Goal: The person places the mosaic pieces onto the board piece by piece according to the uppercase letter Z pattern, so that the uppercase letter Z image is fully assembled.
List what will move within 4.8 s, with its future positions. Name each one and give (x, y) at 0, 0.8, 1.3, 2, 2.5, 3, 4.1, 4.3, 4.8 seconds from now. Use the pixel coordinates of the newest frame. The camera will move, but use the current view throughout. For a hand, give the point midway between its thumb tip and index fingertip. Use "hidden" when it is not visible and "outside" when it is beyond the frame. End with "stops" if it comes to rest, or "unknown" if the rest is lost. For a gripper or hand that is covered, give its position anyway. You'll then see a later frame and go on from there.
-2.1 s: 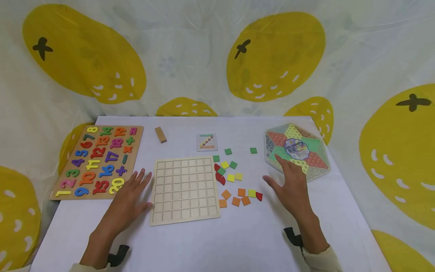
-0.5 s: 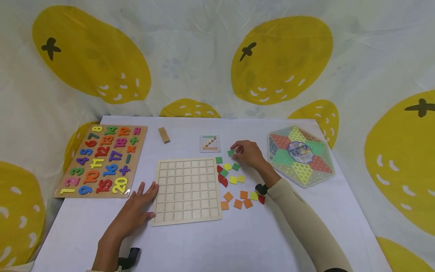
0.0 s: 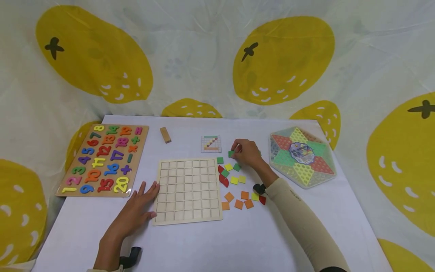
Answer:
green square tile: (232, 154) (198, 156) (179, 163) (172, 164) stops
green square tile: (220, 160) (220, 160) (220, 160) (220, 160) (220, 160) hidden (214, 155) (206, 157) (186, 163)
right hand: (237, 153) (203, 155) (185, 162) (178, 164) (181, 162) (209, 157) (220, 154) (211, 156) (192, 161)

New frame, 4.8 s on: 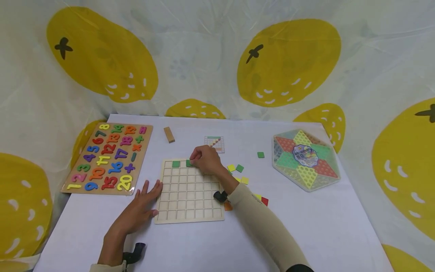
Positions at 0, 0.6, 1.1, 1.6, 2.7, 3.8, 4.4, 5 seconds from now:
green square tile: (228, 174) (228, 174) hidden hidden (226, 175) (213, 169) (194, 165) (191, 164)
right hand: (195, 161) (188, 163) (194, 161) (218, 163) (232, 177) (219, 169) (200, 165) (196, 164)

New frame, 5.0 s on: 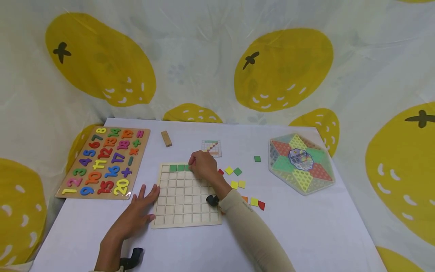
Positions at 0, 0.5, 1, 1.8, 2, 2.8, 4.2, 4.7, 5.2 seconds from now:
green square tile: (237, 172) (237, 172) (237, 172) (237, 173) (235, 172) (211, 170) (196, 168) stops
right hand: (194, 167) (210, 162) (237, 165) (242, 172) (241, 171) (217, 168) (218, 159) (248, 156) (260, 158)

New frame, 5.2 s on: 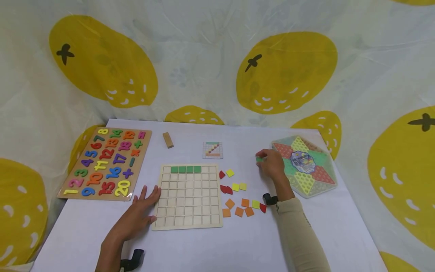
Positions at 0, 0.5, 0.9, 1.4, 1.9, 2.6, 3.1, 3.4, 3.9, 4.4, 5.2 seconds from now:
green square tile: (260, 160) (258, 164) (237, 170) (212, 170) (205, 169) stops
red quarter-circle tile: (222, 175) (222, 175) (222, 175) (222, 175) (222, 175) (222, 175) (222, 173) (220, 171) (208, 176) (204, 177) (205, 176)
right hand: (262, 160) (260, 165) (241, 167) (218, 167) (210, 167) (225, 174) (227, 175) (226, 172) (212, 173) (207, 175) (231, 168)

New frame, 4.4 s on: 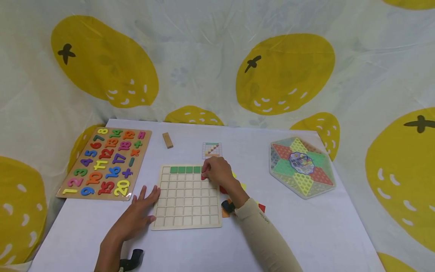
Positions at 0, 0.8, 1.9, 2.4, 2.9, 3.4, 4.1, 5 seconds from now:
yellow square tile: (230, 174) (230, 174) (214, 174) (198, 176) stops
red quarter-circle tile: (222, 190) (222, 190) (222, 190) (222, 190) (222, 190) (222, 190) (223, 185) (198, 184)
right hand: (207, 175) (230, 168) (221, 173) (205, 175) (202, 177) (218, 176) (227, 188) (201, 184)

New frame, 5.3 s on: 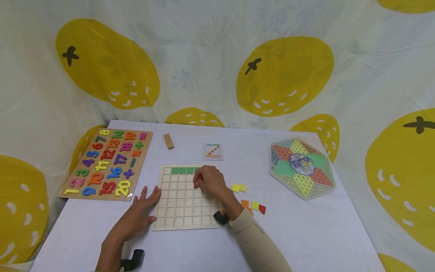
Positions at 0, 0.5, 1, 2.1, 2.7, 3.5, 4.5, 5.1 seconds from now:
yellow square tile: (236, 187) (236, 187) (236, 187) (218, 187) (195, 187) (189, 187) stops
right hand: (199, 184) (204, 183) (233, 183) (223, 185) (201, 186) (195, 185) (209, 181) (231, 193)

